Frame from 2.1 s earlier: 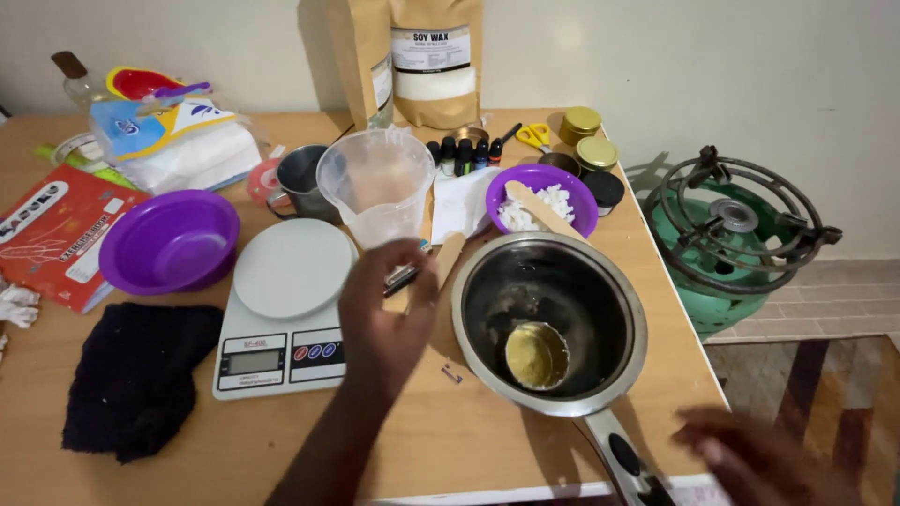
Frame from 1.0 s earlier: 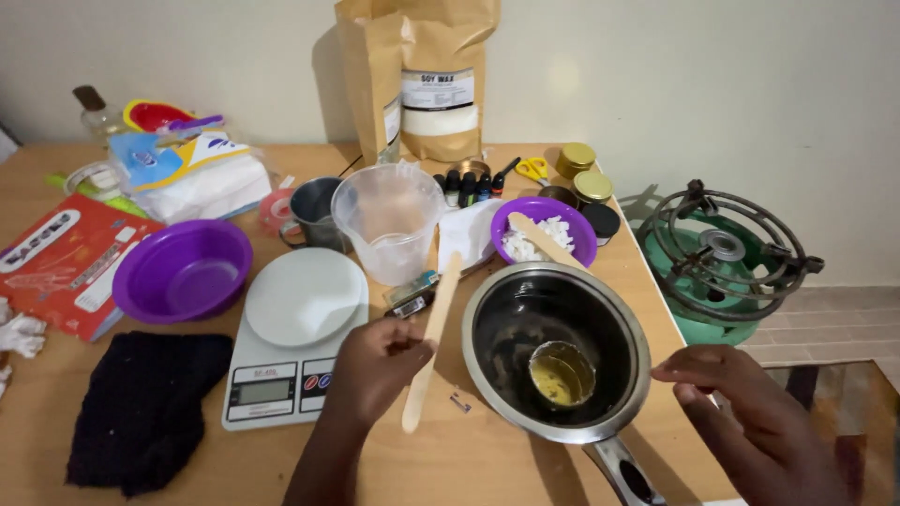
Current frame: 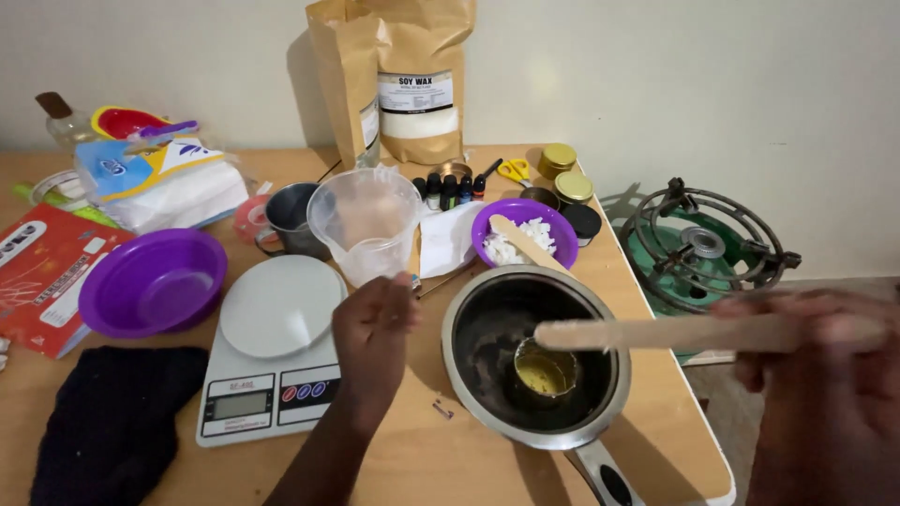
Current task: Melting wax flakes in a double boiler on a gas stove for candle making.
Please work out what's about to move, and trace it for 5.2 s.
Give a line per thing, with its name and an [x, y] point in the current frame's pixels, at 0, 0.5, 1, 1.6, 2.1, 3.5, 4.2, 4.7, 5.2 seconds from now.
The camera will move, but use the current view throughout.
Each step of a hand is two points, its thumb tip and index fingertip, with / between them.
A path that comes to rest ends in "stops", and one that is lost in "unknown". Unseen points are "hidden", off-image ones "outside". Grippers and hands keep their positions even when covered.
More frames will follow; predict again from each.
wooden stirring stick: [710, 333] [594, 340] [593, 343] [604, 345] [597, 353] [594, 361] [580, 350] [584, 356] [582, 359]
small metal tin of melted wax: [546, 370] [522, 337] [517, 329] [522, 323] [516, 333] [507, 355] [499, 336] [503, 344] [499, 344]
left hand: [428, 299]/[431, 322] [409, 301]/[392, 343] [406, 299]/[391, 340] [405, 300]/[388, 341] stops
right hand: [795, 332]/[814, 317] [639, 322]/[616, 320] [638, 339]/[617, 335] [652, 338]/[626, 334] [636, 350]/[614, 346] [642, 348]/[621, 348] [625, 344]/[606, 346] [628, 349]/[609, 350] [628, 357]/[610, 353]

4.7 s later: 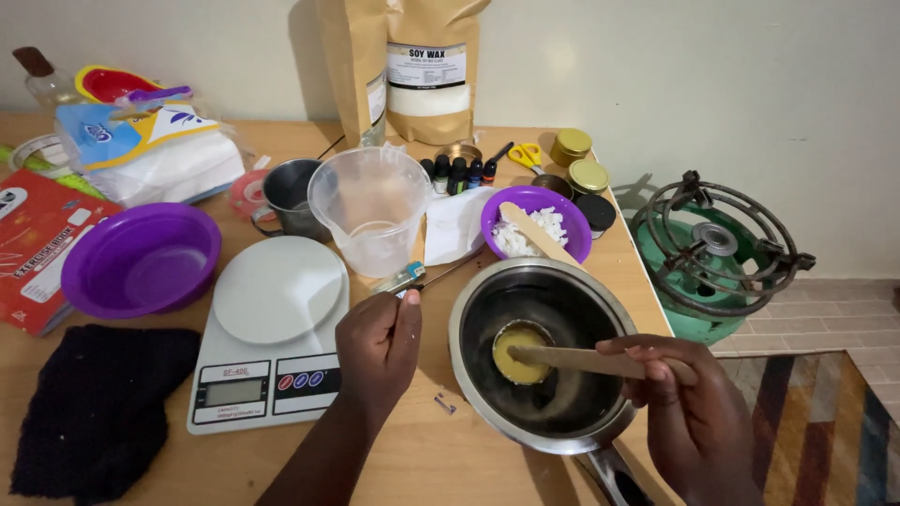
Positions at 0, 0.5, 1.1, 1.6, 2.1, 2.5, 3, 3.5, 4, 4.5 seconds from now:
wooden stirring stick: [603, 363] [601, 366] [653, 350] [612, 348] [583, 351] [583, 353] [587, 355] [608, 340] [582, 342] [590, 350]
small metal tin of melted wax: [525, 353] [520, 352] [524, 345] [532, 334] [524, 349] [524, 350] [527, 351] [542, 326] [516, 328] [532, 347]
right hand: [654, 359]/[631, 358] [655, 368]/[632, 361] [726, 353]/[699, 350] [663, 341]/[634, 332] [626, 343]/[600, 338] [627, 344]/[601, 339] [632, 347]/[605, 344] [652, 334]/[626, 329] [627, 340]/[601, 333] [633, 339]/[608, 336]

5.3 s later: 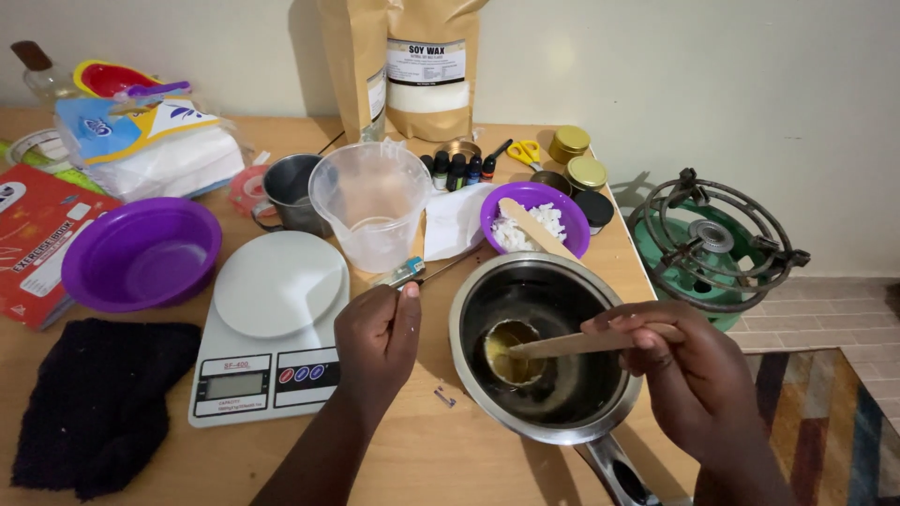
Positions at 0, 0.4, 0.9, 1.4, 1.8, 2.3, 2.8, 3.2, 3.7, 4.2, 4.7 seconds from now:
wooden stirring stick: [595, 342] [589, 336] [588, 338] [588, 340] [588, 341] [596, 342] [659, 316] [616, 332] [599, 334] [610, 332] [606, 330]
small metal tin of melted wax: [515, 353] [514, 334] [519, 335] [523, 339] [525, 340] [532, 326] [547, 342] [556, 350] [538, 355] [549, 359] [531, 359]
right hand: [643, 333]/[618, 327] [633, 329]/[607, 324] [631, 330]/[604, 324] [629, 331]/[603, 325] [630, 332]/[603, 328] [635, 337]/[611, 328] [717, 306]/[691, 309] [662, 319]/[639, 312] [642, 313]/[619, 315] [653, 315]/[627, 314] [649, 318]/[624, 313]

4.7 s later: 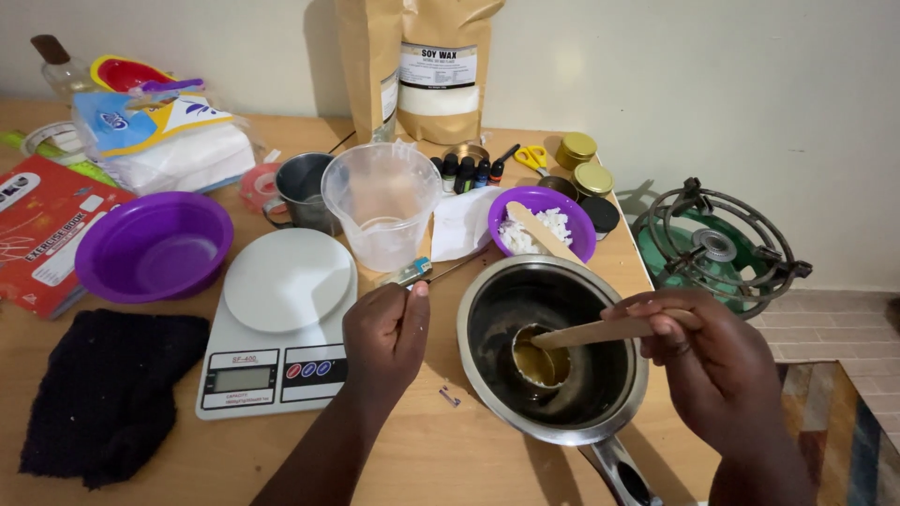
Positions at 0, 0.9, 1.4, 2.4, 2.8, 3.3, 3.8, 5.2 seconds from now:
wooden stirring stick: [616, 330] [624, 327] [611, 334] [612, 337] [611, 338] [609, 339] [608, 339] [650, 346]
small metal tin of melted wax: [541, 357] [540, 332] [556, 359] [564, 343] [563, 347] [559, 348] [558, 349] [586, 362]
right hand: [659, 319]/[634, 314] [664, 322]/[638, 313] [654, 324]/[626, 319] [649, 325]/[622, 320] [646, 324]/[620, 322] [645, 328]/[618, 323] [642, 328]/[617, 325] [689, 325]/[666, 334]

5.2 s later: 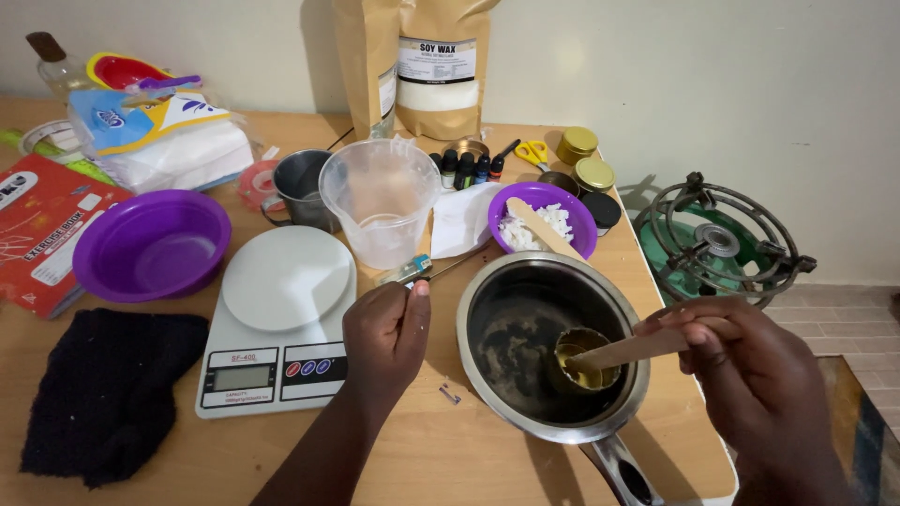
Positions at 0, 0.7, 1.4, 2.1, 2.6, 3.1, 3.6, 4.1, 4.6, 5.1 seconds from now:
wooden stirring stick: [651, 344] [621, 346] [611, 330] [627, 335] [640, 338] [626, 339] [606, 330] [619, 341] [600, 330] [604, 337]
small metal tin of melted wax: [586, 360] [562, 363] [559, 334] [583, 345] [554, 368] [554, 352] [555, 354] [550, 356] [531, 331] [559, 343]
right hand: [691, 323]/[667, 332] [661, 329]/[635, 326] [640, 318]/[612, 312] [656, 326]/[630, 316] [680, 320]/[651, 321] [664, 324]/[635, 317] [641, 319]/[612, 318] [651, 326]/[623, 322] [637, 319]/[609, 315] [637, 324]/[606, 318]

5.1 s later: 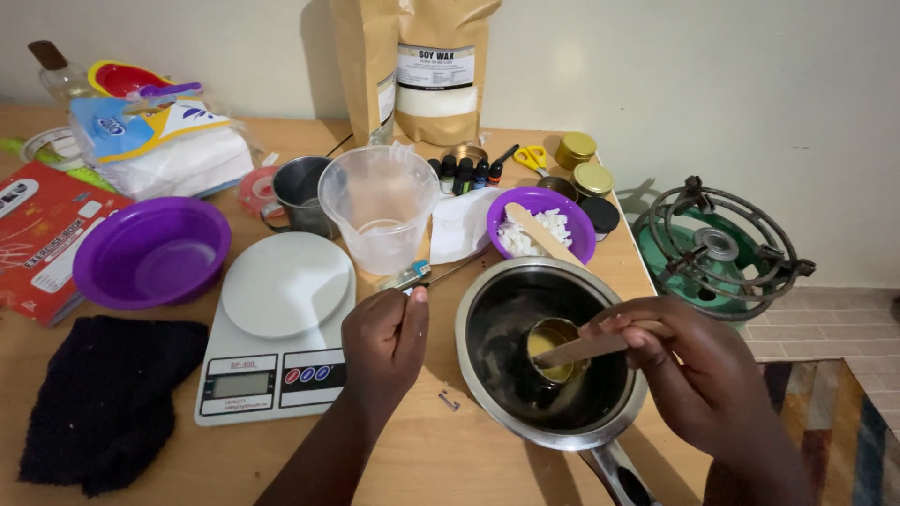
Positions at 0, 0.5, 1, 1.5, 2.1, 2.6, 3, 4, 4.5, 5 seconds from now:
wooden stirring stick: [602, 344] [620, 330] [602, 343] [598, 347] [597, 349] [636, 332] [616, 327] [595, 338] [591, 339] [638, 318]
right hand: [634, 332]/[604, 325] [656, 318]/[632, 312] [633, 333]/[605, 325] [627, 337]/[597, 329] [631, 338]/[600, 331] [678, 316]/[649, 311] [652, 312]/[620, 308] [623, 323]/[589, 322] [620, 325]/[589, 327] [689, 298]/[664, 295]

